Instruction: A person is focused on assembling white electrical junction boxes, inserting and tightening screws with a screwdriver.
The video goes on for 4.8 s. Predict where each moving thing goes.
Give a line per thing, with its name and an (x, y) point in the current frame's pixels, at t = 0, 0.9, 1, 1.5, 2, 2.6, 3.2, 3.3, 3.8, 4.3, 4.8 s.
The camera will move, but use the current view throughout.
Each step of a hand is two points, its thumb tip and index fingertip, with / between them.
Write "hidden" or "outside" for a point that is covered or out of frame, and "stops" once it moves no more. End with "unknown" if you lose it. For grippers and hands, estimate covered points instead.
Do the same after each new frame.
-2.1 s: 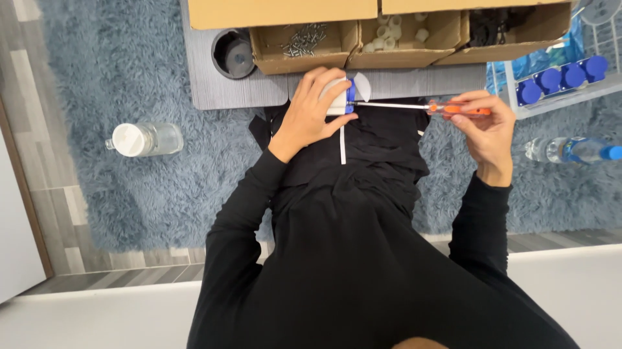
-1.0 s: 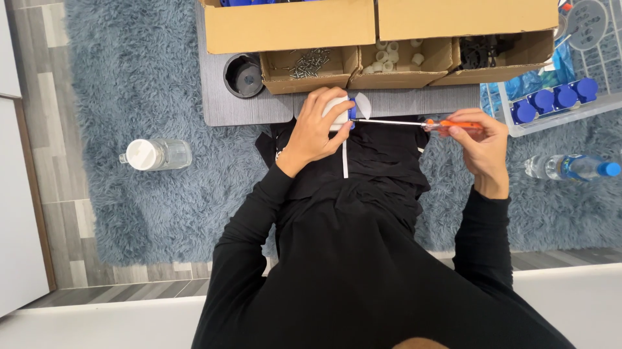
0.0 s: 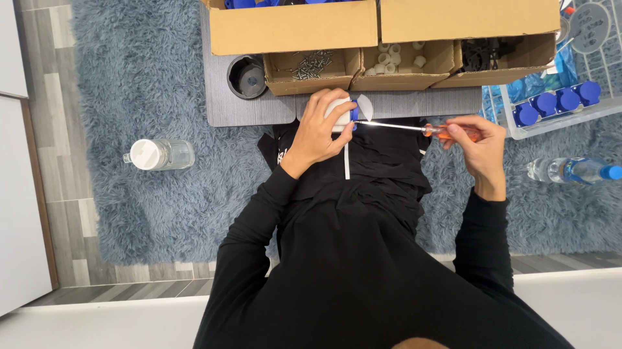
orange-handled screwdriver: (424, 129) (423, 127) (423, 130) (423, 128) (425, 127) (440, 125) (441, 119) (439, 120) (441, 124) (432, 129) (428, 128)
left hand: (351, 123)/(356, 103) (352, 123)/(354, 104) (351, 123)/(354, 103) (349, 124)/(354, 105) (351, 122)/(354, 104) (353, 112)/(354, 108) (345, 104)/(333, 97) (354, 119)/(343, 102) (353, 125)/(344, 99) (352, 124)/(344, 117) (349, 123)/(351, 113)
right hand: (450, 124)/(449, 119) (446, 128)/(446, 119) (453, 122)/(446, 118) (455, 123)/(448, 119) (448, 130)/(452, 122) (468, 131)/(471, 124) (468, 137)/(473, 120) (464, 137)/(471, 121) (485, 125)/(486, 122) (473, 127)/(474, 123) (467, 123)/(463, 123)

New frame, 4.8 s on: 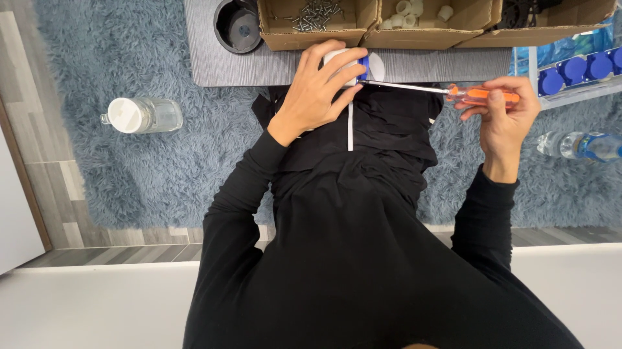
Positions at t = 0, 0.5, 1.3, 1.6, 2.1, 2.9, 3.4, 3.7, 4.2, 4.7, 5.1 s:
orange-handled screwdriver: (447, 91) (442, 90) (436, 94) (437, 93) (437, 94) (438, 86) (438, 85) (440, 85) (453, 89) (460, 86) (464, 81)
left hand: (359, 82)/(362, 71) (359, 83)/(366, 70) (358, 83)/(367, 70) (358, 83)/(367, 70) (356, 83)/(365, 71) (353, 79)/(363, 67) (354, 78)/(362, 67) (355, 77)/(363, 66) (361, 73)/(364, 71) (335, 24)/(328, 26) (356, 70)/(342, 60)
right hand: (494, 88)/(487, 87) (473, 102)/(483, 90) (477, 81)/(461, 88) (469, 94)/(471, 89) (475, 82)/(467, 87) (469, 89)/(477, 74) (469, 89)/(476, 79) (466, 94)/(479, 84) (481, 102)/(494, 95) (490, 100)/(506, 95) (504, 94)/(513, 86)

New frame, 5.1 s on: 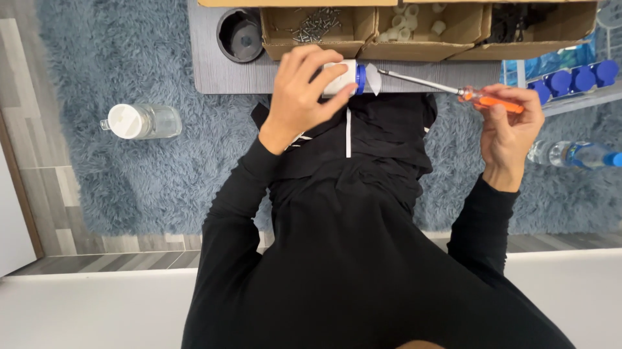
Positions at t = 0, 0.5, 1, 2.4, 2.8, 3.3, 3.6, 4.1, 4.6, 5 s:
orange-handled screwdriver: (457, 91) (456, 98) (444, 102) (434, 99) stops
left hand: (355, 80)/(342, 70) (360, 91)/(355, 64) (358, 95)/(357, 83) (357, 88)/(363, 78) (355, 89)/(362, 79) (354, 88)/(360, 82) stops
right hand: (495, 103)/(503, 96) (505, 102)/(506, 98) (489, 106)/(491, 99) (469, 97)/(466, 95) (472, 95)/(460, 95) (461, 108)/(468, 94) (465, 93)/(459, 92) (470, 92)/(459, 93) (470, 96)/(462, 91) (465, 105)/(469, 98)

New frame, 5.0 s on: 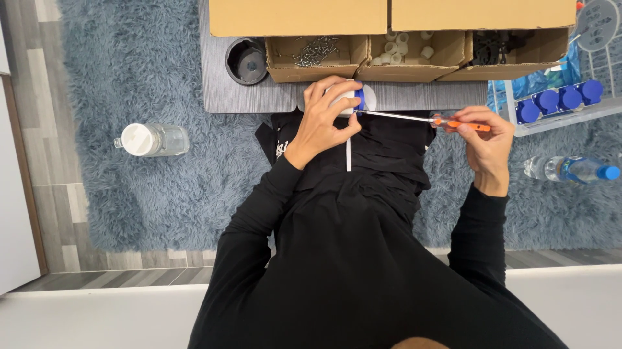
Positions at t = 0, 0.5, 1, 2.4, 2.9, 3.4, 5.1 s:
orange-handled screwdriver: (429, 120) (430, 120) (431, 119) (431, 111) (425, 107) stops
white junction box base: (340, 99) (341, 98) (341, 100) (348, 111) (348, 109) (357, 114) (359, 109)
blue socket with flip lid: (360, 100) (358, 99) (359, 99) (364, 110) (360, 115) (353, 113) (348, 111)
left hand: (353, 112)/(356, 107) (353, 112)/(356, 106) (355, 112)/(357, 106) (370, 137)/(364, 109) (366, 130)/(363, 112) (364, 125)/(364, 101) (352, 129)/(334, 101)
right hand: (457, 124)/(460, 119) (457, 120)/(454, 117) (455, 132)/(461, 126) (448, 120)/(460, 110) (445, 116)/(454, 105) (406, 128)/(414, 122) (519, 82)/(517, 100)

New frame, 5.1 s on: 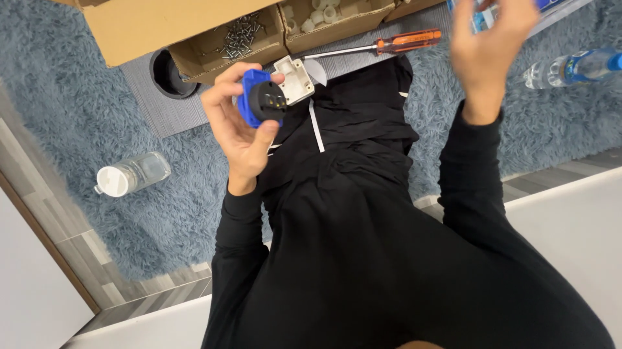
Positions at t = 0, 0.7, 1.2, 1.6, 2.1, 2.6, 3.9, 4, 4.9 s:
orange-handled screwdriver: (375, 47) (378, 54) (340, 86) (335, 85) (336, 87) (350, 84) (337, 90) (334, 92) (323, 112)
blue socket with flip lid: (261, 100) (244, 90) (255, 103) (255, 104) (265, 102) (230, 98) (236, 94) (239, 95) (259, 100)
left hand: (273, 119)/(243, 93) (223, 98)/(238, 60) (233, 100)/(258, 74) (245, 100)/(263, 77) (248, 89)/(271, 80) (209, 90)/(230, 74) (214, 82)/(237, 70) (218, 83)/(241, 72) (242, 92)/(265, 78)
right hand: outside/(475, 11) (397, 55)/(384, 47) (362, 77)/(345, 77) (369, 64)/(337, 77) (355, 71)/(339, 80) (363, 75)/(356, 71) (345, 90)/(345, 82) (343, 91)/(343, 84) (334, 113)/(332, 119)

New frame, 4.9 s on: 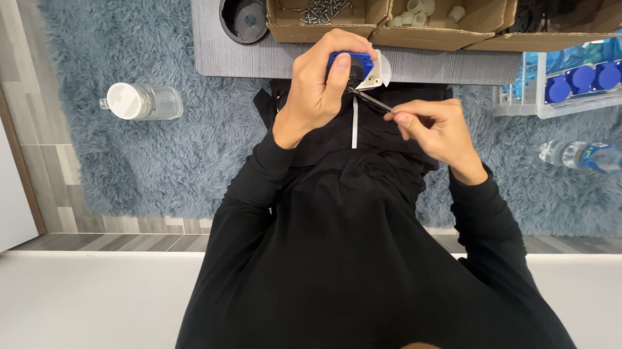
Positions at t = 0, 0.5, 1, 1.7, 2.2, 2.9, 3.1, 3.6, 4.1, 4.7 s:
orange-handled screwdriver: (387, 108) (383, 109) (390, 105) (384, 139) (423, 129) (420, 125) (406, 129) (451, 106) (406, 131) (442, 107)
blue socket with flip lid: (353, 70) (354, 68) (346, 79) (379, 107) (381, 112) (381, 113) (378, 113) (379, 110) (380, 110) (372, 94)
left hand: (345, 55)/(366, 50) (354, 50)/(370, 59) (323, 57)/(364, 67) (374, 98)/(391, 85) (368, 91)/(393, 97) (368, 90)/(392, 97) (368, 96)/(389, 88) (366, 96)/(386, 106) (372, 95)/(391, 87) (390, 118)/(389, 68)
right hand: (396, 113)/(388, 119) (393, 113)/(386, 116) (395, 116)/(385, 129) (359, 114)/(398, 98) (389, 130)/(403, 91) (381, 139)/(405, 94) (364, 134)/(394, 89) (420, 114)/(409, 90) (367, 135)/(401, 89) (414, 98)/(409, 70)

